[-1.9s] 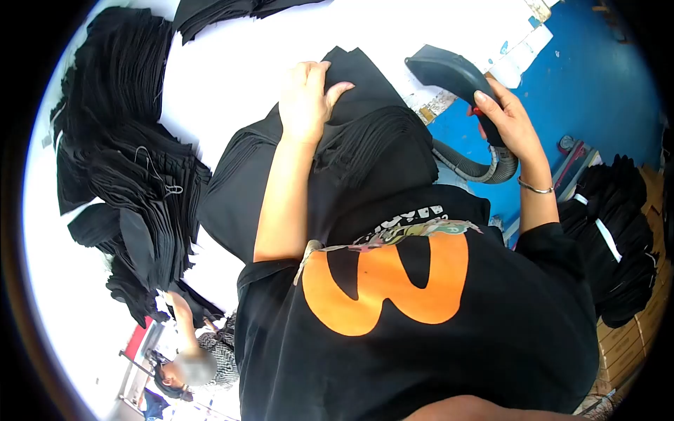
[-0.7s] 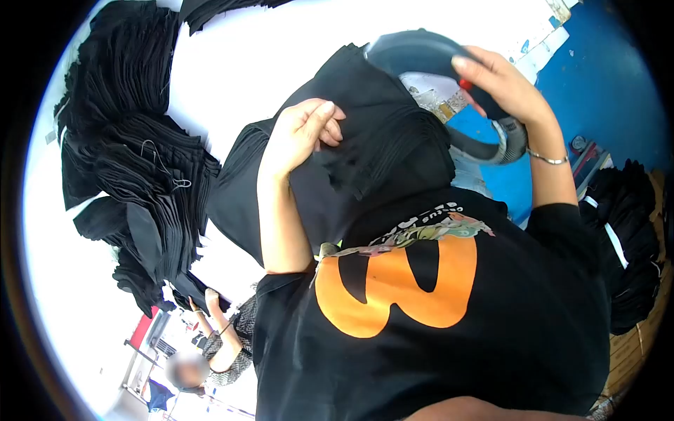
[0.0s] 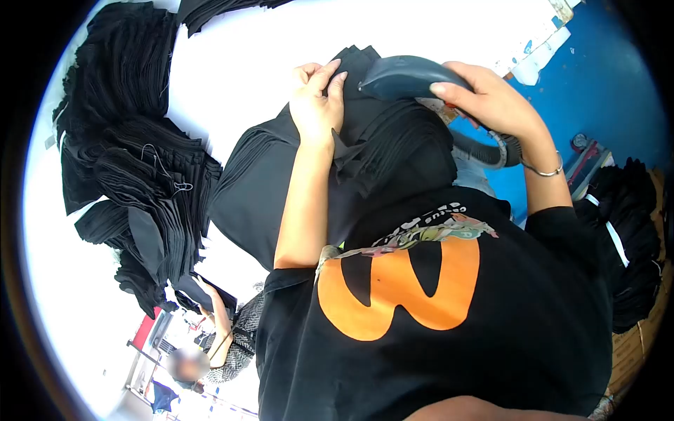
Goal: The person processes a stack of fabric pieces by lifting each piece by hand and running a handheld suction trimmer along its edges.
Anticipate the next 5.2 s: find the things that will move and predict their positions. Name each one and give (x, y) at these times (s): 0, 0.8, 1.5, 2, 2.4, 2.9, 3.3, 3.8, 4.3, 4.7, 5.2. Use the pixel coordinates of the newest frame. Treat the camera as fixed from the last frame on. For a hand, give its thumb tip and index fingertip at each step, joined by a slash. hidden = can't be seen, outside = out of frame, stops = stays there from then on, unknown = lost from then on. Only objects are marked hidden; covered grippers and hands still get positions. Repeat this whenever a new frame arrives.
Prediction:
dark handheld suction trimmer with hose: (419, 77) (403, 69) (454, 49) (417, 52) (411, 42) (427, 80) (396, 88) (359, 46) (397, 28) (405, 38) (420, 100)
left hand: (343, 75)/(336, 63) (337, 79)/(331, 74) (353, 109)/(349, 115) (357, 61)/(360, 60) (356, 64)/(364, 62) (366, 145)/(363, 153) (331, 96)/(310, 83) (331, 77)/(322, 74) (336, 75)/(325, 76) (322, 92)/(311, 90) (340, 116)/(333, 126)
right hand: (420, 78)/(436, 84) (417, 84)/(431, 87) (480, 66)/(470, 76) (438, 67)/(436, 68) (433, 51)/(424, 65) (438, 100)/(451, 91) (405, 102)/(431, 95) (371, 65)/(397, 55) (410, 44)/(426, 55) (429, 48)/(418, 50) (430, 115)/(448, 100)

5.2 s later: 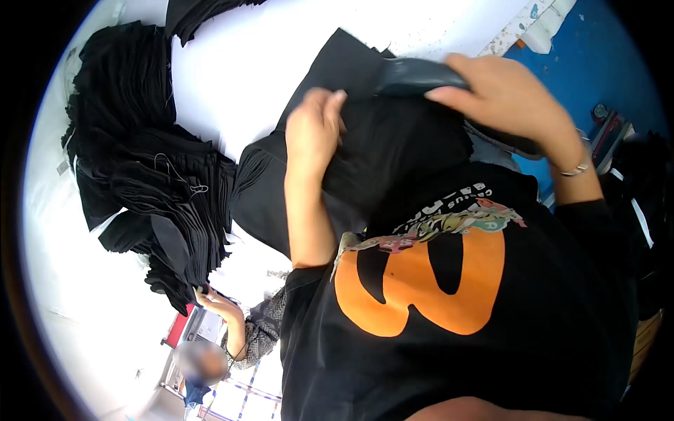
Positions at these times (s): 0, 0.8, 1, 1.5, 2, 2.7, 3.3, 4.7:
dark handheld suction trimmer with hose: (423, 77) (378, 28) (386, 24) (344, 149) (365, 133) (373, 48) (382, 42) (399, 45)
stack of black fabric pieces: (350, 145) (350, 141) (348, 143) (332, 173) (350, 162) (341, 159) (337, 155) (341, 153)
left hand: (343, 103)/(339, 113) (330, 51)/(332, 44) (328, 55)/(330, 49) (303, 100)/(300, 92) (335, 65)/(310, 67) (331, 69)/(324, 60) (321, 69)/(324, 65) (339, 63)/(338, 58)
right hand: (436, 92)/(455, 74) (394, 42)/(412, 46) (406, 26)/(415, 51) (360, 164)/(378, 130) (380, 154)/(405, 123) (381, 47)/(396, 36) (400, 53)/(414, 51) (417, 56)/(432, 57)

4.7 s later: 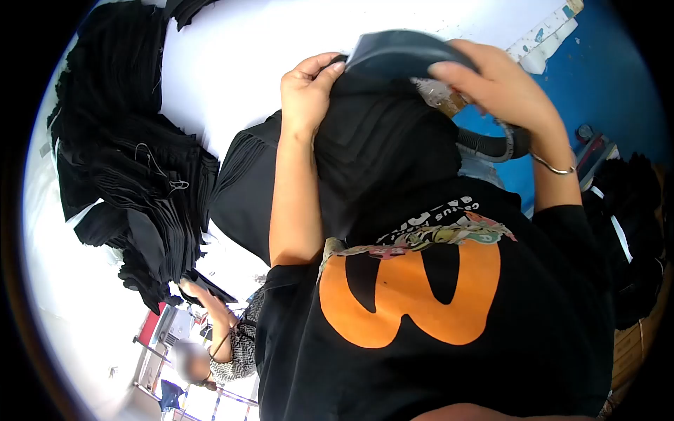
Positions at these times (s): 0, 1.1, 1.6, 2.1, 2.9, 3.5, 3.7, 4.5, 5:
dark handheld suction trimmer with hose: (411, 54) (455, 114) (422, 68) (443, 48) (422, 152) (427, 57) (465, 60) (433, 53) (474, 52)
stack of black fabric pieces: (333, 158) (345, 167) (341, 166) (344, 164) (344, 173) (356, 163) (353, 157) (357, 156) (364, 158)
left hand: (341, 65)/(341, 59) (361, 80)/(332, 71) (354, 69)/(356, 63) (361, 80)/(357, 72) (334, 111)/(337, 120) (387, 100)/(373, 87) (369, 82)/(356, 70) (375, 61)/(380, 57) (374, 93)/(378, 92)
right hand: (429, 67)/(440, 70) (469, 143)/(482, 126) (440, 80)/(444, 74) (460, 66)/(465, 76) (436, 176)/(461, 148) (452, 73)/(446, 72) (489, 69)/(481, 77) (455, 54)/(458, 69) (501, 58)/(491, 73)

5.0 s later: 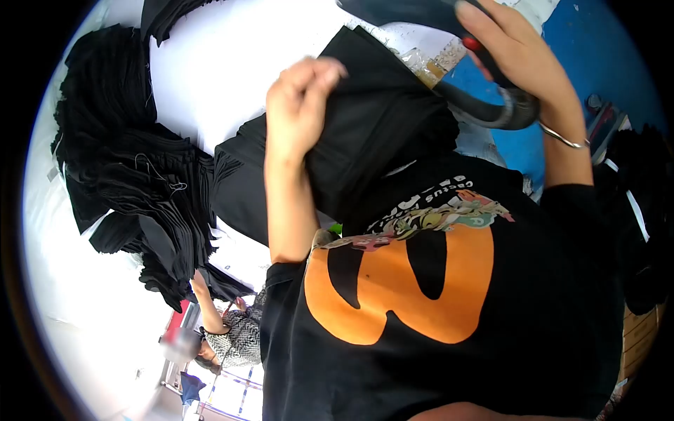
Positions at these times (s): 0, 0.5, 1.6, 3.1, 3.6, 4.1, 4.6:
dark handheld suction trimmer with hose: (427, 11) (439, 78) (415, 5) (405, 32) (406, 28) (405, 121) (388, 43)
stack of black fabric pieces: (331, 141) (329, 139) (330, 137) (332, 145) (318, 135) (323, 140) (324, 159)
left hand: (331, 74)/(338, 72) (347, 60)/(332, 54) (313, 71)/(314, 59) (342, 67)/(335, 60) (296, 102)/(300, 104) (341, 77)/(310, 61) (350, 99)/(342, 83)
right hand: (454, 9)/(455, 31) (459, 88)/(465, 88) outside (425, 41)/(437, 50) (451, 64)/(447, 41) (427, 145)/(446, 116) (413, 53)/(428, 60)

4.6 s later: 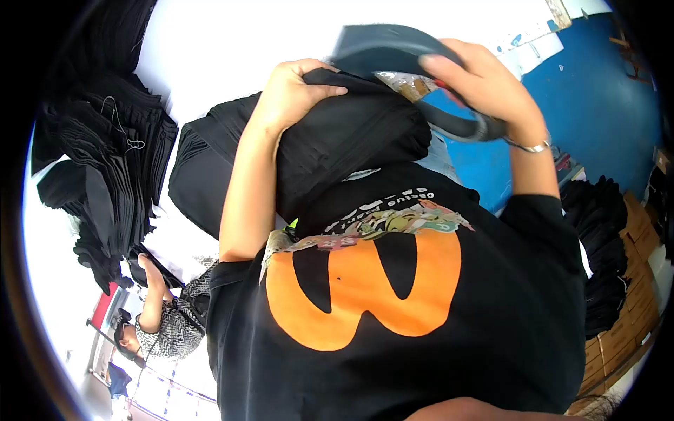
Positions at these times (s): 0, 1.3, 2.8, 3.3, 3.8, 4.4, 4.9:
dark handheld suction trimmer with hose: (400, 48) (430, 65) (408, 36) (436, 30) (396, 21) (409, 35) (458, 59)
stack of black fabric pieces: (297, 145) (298, 139) (314, 125) (318, 125) (317, 124) (324, 124) (316, 129)
left hand: (340, 92)/(335, 76) (323, 66)/(300, 49) (333, 65)/(324, 49) (328, 51)/(329, 45) (341, 44)/(342, 38) (343, 42)/(349, 37) (354, 56)/(335, 42)
right hand: (423, 62)/(428, 74) (446, 76)/(460, 98) (425, 46)/(437, 68) (455, 33)/(462, 64) (420, 20)/(430, 62) (431, 36)/(436, 68) (480, 75)/(466, 69)

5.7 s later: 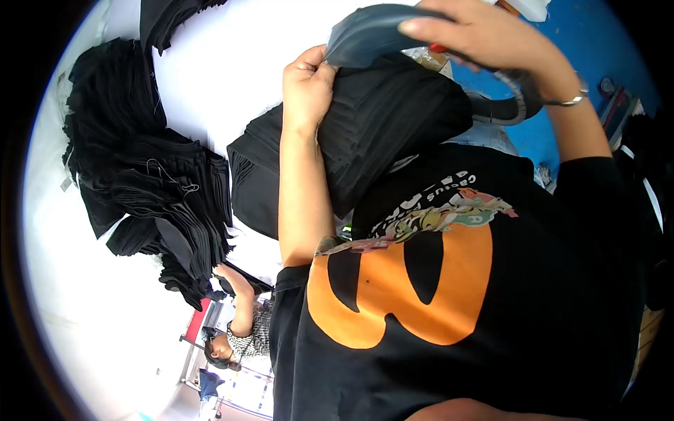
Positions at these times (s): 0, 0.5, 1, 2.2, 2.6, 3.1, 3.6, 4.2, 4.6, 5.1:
dark handheld suction trimmer with hose: (388, 26) (403, 7) (412, 28) outside (354, 103) (340, 128) (300, 108) (359, 212) outside outside
stack of black fabric pieces: (342, 135) (344, 135) (344, 137) (317, 149) (302, 171) (293, 167) (290, 168) (283, 150) (280, 132) (325, 79)
left hand: (346, 55)/(345, 49) (346, 66)/(342, 60) (334, 92)/(353, 69) (323, 125)/(341, 100) (282, 98)/(264, 94) (264, 81)/(252, 79) (285, 69)/(269, 71) (205, 172)/(224, 157) (208, 163)/(258, 82) (282, 64)/(244, 35)
right hand: (407, 28)/(429, 39) outside/(453, 20) (433, 23)/(450, 36) outside (375, 126)/(392, 74) (356, 157)/(388, 113) (307, 131)/(357, 95) (377, 245)/(391, 199) (576, 32)/(553, 37) (579, 21)/(559, 15)

